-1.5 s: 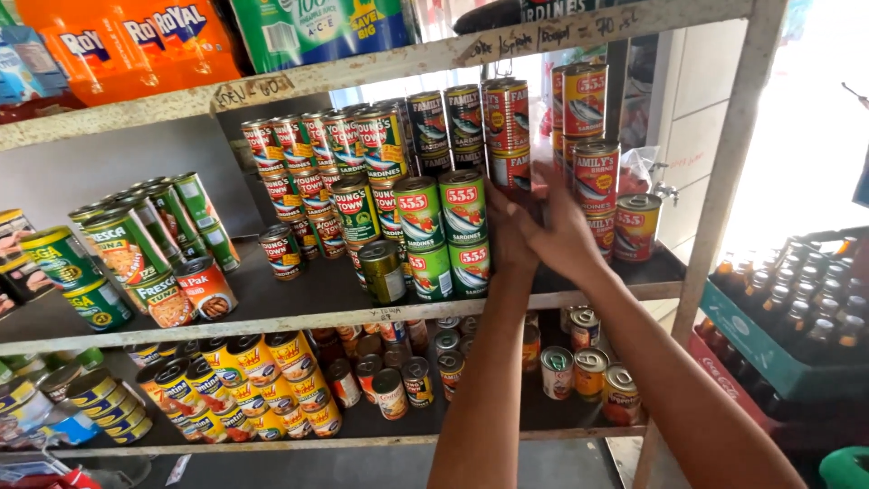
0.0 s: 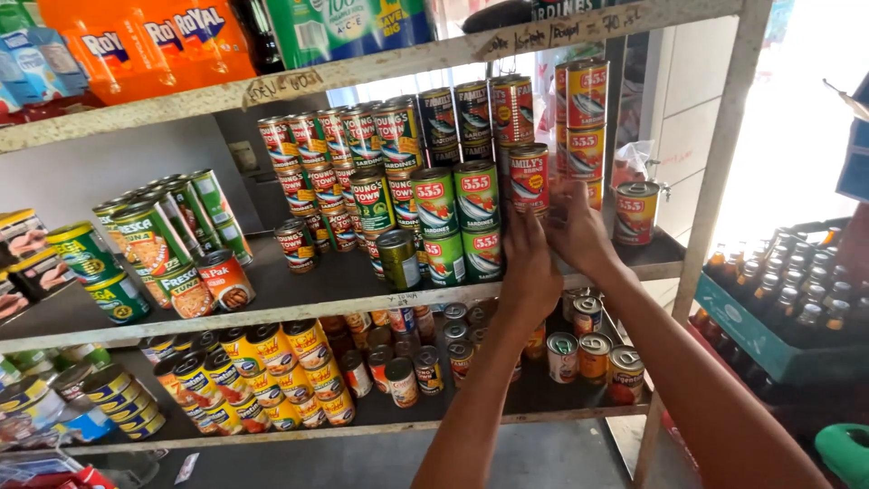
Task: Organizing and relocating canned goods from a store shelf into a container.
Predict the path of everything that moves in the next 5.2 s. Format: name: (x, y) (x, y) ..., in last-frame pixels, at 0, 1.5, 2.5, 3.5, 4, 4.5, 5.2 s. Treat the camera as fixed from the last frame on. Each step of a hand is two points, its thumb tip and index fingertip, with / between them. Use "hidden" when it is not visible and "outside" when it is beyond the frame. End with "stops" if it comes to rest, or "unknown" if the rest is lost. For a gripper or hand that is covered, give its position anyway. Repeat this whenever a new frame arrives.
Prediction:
red 555 sardine can: (635, 213) (635, 213) (635, 213) (579, 224) (569, 213) stops
stack of red 555 sardine cans: (585, 139) (585, 139) (572, 131) (558, 132) stops
stack of two green 555 sardine cans: (479, 223) (479, 223) (479, 223) (479, 223) (479, 223) (476, 204) (625, 176)
left hand: (546, 263)/(524, 207) (629, 242)/(629, 185) (610, 180)/(596, 154) (559, 270)/(565, 245) (561, 279)/(552, 265) (480, 277)/(482, 256) (569, 249)/(565, 225)
right hand: (539, 218)/(561, 188) (625, 161)/(600, 167) (558, 215)/(567, 171) (566, 243)/(563, 206) (557, 238)/(594, 174) (461, 226)/(492, 154) (605, 194)/(651, 108)

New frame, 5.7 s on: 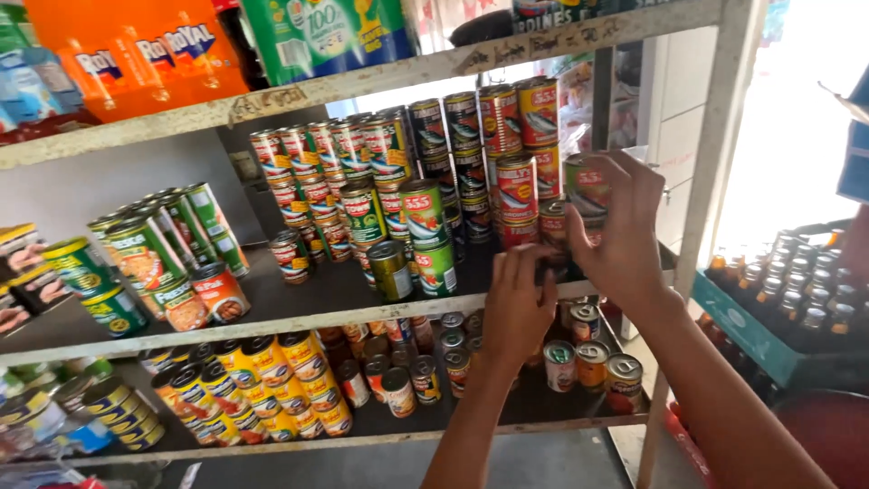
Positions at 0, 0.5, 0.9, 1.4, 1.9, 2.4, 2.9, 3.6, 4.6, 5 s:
stack of two green 555 sardine cans: (588, 204) (560, 230) (560, 230) (599, 211) (601, 212) (606, 207) (611, 188) (577, 176) (584, 160) (584, 160)
green 555 sardine can: (425, 215) (418, 212) (596, 121) (612, 117) (606, 122) (605, 119) (613, 107) (573, 108) (584, 93) (584, 93)
left hand: (551, 277)/(544, 250) (450, 305)/(449, 289) (495, 288)/(495, 270) (622, 223)/(572, 188) (623, 225)/(572, 191) (615, 256)/(572, 204) (610, 268)/(610, 255) (621, 280)/(622, 267) (482, 306)/(489, 292) (438, 318)/(443, 302)
right hand: (569, 209)/(596, 151) (400, 231)/(415, 175) (549, 152)/(617, 137) (594, 128)/(631, 70) (585, 145)/(608, 81) (595, 240)/(617, 204) (604, 210)/(635, 187) (575, 201)/(594, 174) (508, 219)/(497, 206) (428, 277)/(448, 225)

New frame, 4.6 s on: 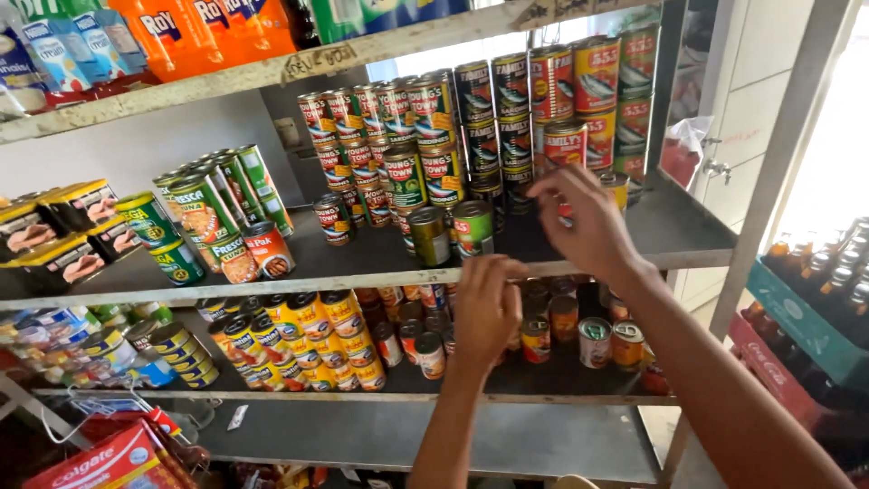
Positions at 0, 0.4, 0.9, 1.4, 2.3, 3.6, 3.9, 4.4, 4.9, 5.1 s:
green 555 sardine can: (474, 230) (481, 232) (675, 180) (651, 189) (637, 189) (635, 186) (633, 187) (654, 189) stops
left hand: (517, 286)/(525, 272) (472, 296)/(477, 280) (616, 266)/(628, 241) (643, 245)/(635, 260) (647, 246)/(637, 261) (646, 253)/(636, 265) (648, 252)/(638, 267) (626, 262)/(635, 242) (428, 286)/(416, 264) (423, 303)/(408, 267)
right hand: (550, 198)/(539, 185) (463, 254)/(486, 203) (673, 199)/(692, 147) (647, 215)/(679, 160) (658, 211)/(670, 176) (631, 209)/(629, 171) (626, 203)/(645, 170) (664, 175)/(700, 111) (479, 257)/(464, 238) (472, 286)/(464, 274)

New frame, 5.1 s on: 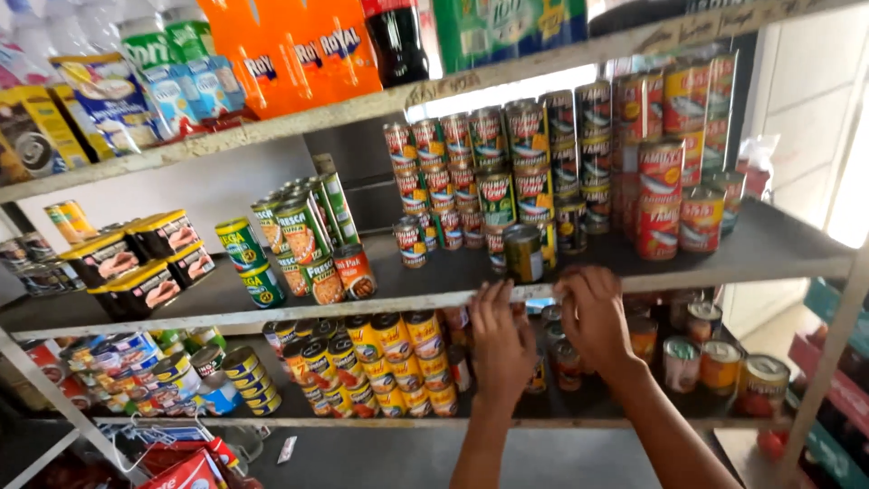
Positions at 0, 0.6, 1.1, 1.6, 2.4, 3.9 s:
yellow can with pull-tab lid: hidden hidden outside outside outside (696, 387)
left hand: (522, 318)/(507, 282) outside outside outside outside (672, 459)/(653, 401)
right hand: (569, 300)/(560, 288) outside outside outside outside (685, 412)/(718, 380)

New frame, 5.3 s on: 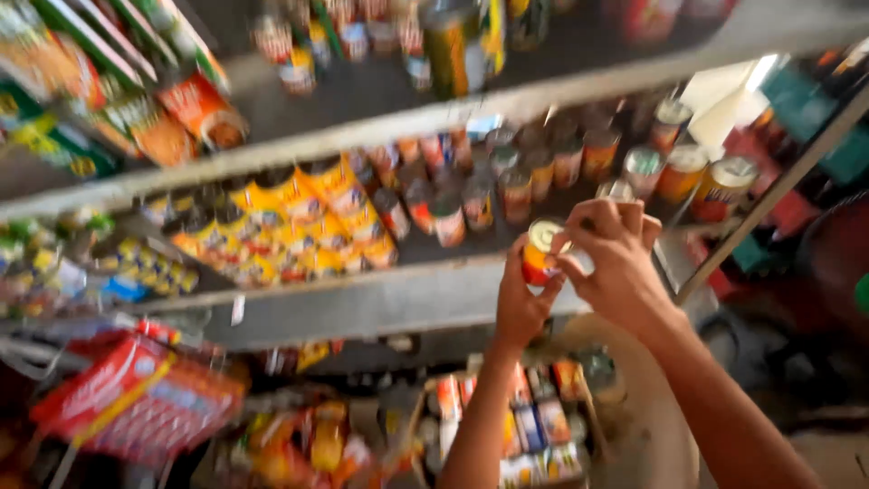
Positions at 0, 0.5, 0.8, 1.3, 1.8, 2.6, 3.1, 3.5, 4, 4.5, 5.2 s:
red and yellow 555 can: (542, 254) (529, 409) (526, 414) (527, 417) (521, 456) (521, 456) (521, 456) (541, 434) (544, 454) stops
red Family's can: (515, 197) (515, 197) (515, 197) (515, 197) (515, 197) (519, 296) (504, 446) (519, 443) (514, 456) stops
orange Lucky 7 can: (569, 379) (569, 379) (569, 379) (569, 379) (569, 379) (569, 379) (569, 379) (569, 379) (569, 379) (578, 374) (600, 389)
left hand: (564, 275)/(532, 235) (534, 414)/(541, 411) (534, 451)/(518, 423) (543, 449)/(520, 418) (543, 312)/(527, 274) (479, 324)/(496, 309) (502, 434)/(503, 425) (523, 443)/(488, 415) (528, 443)/(498, 408) (586, 439)/(567, 404) (588, 420)/(566, 397)
right hand: (560, 266)/(558, 252) (534, 443)/(518, 375) (543, 441)/(519, 386) (537, 445)/(525, 380) (517, 237)/(511, 213) (537, 316)/(539, 304) (522, 447)/(516, 415) (536, 472)/(534, 417) (543, 438)/(546, 410) (592, 406)/(582, 352) (587, 415)/(614, 372)

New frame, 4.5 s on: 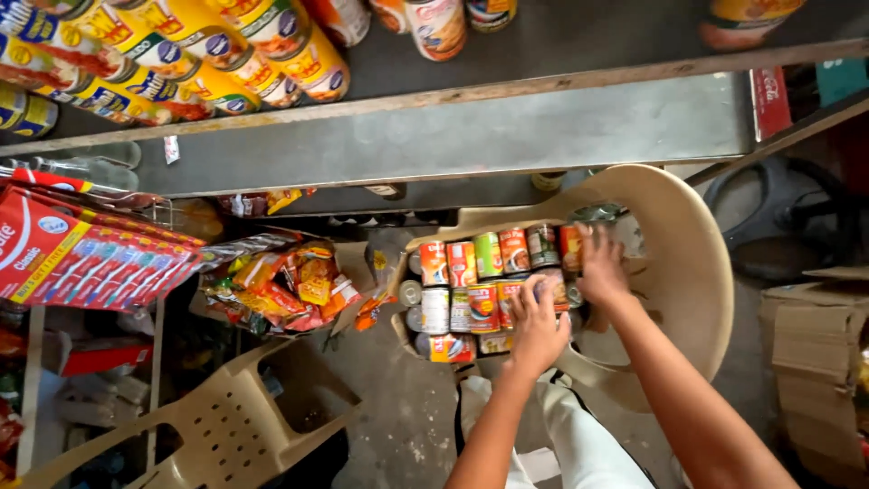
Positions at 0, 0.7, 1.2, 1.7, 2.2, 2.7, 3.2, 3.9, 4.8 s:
orange Lucky 7 can: (573, 247) (597, 262) (555, 262) (544, 140) (586, 110) (619, 119) stops
dark Young's Town can: (492, 14) (492, 14) (492, 14) (492, 14) (492, 14) (492, 14) (498, 74) (497, 275) (508, 259)
left hand: (566, 317)/(553, 281) (573, 294)/(554, 268) (561, 264)/(525, 228) (554, 169)/(524, 118) (535, 206)/(540, 144) (507, 177)/(483, 125) (498, 186)/(476, 134) (489, 295)/(512, 286) (453, 229)/(485, 228)
right hand: (580, 278)/(582, 221) (571, 286)/(614, 245) (539, 293)/(579, 228) (545, 183)/(583, 111) (564, 138)/(630, 55) (513, 99)/(521, 33) (485, 111)/(531, 19) (487, 315)/(527, 243) (487, 308)/(527, 247)

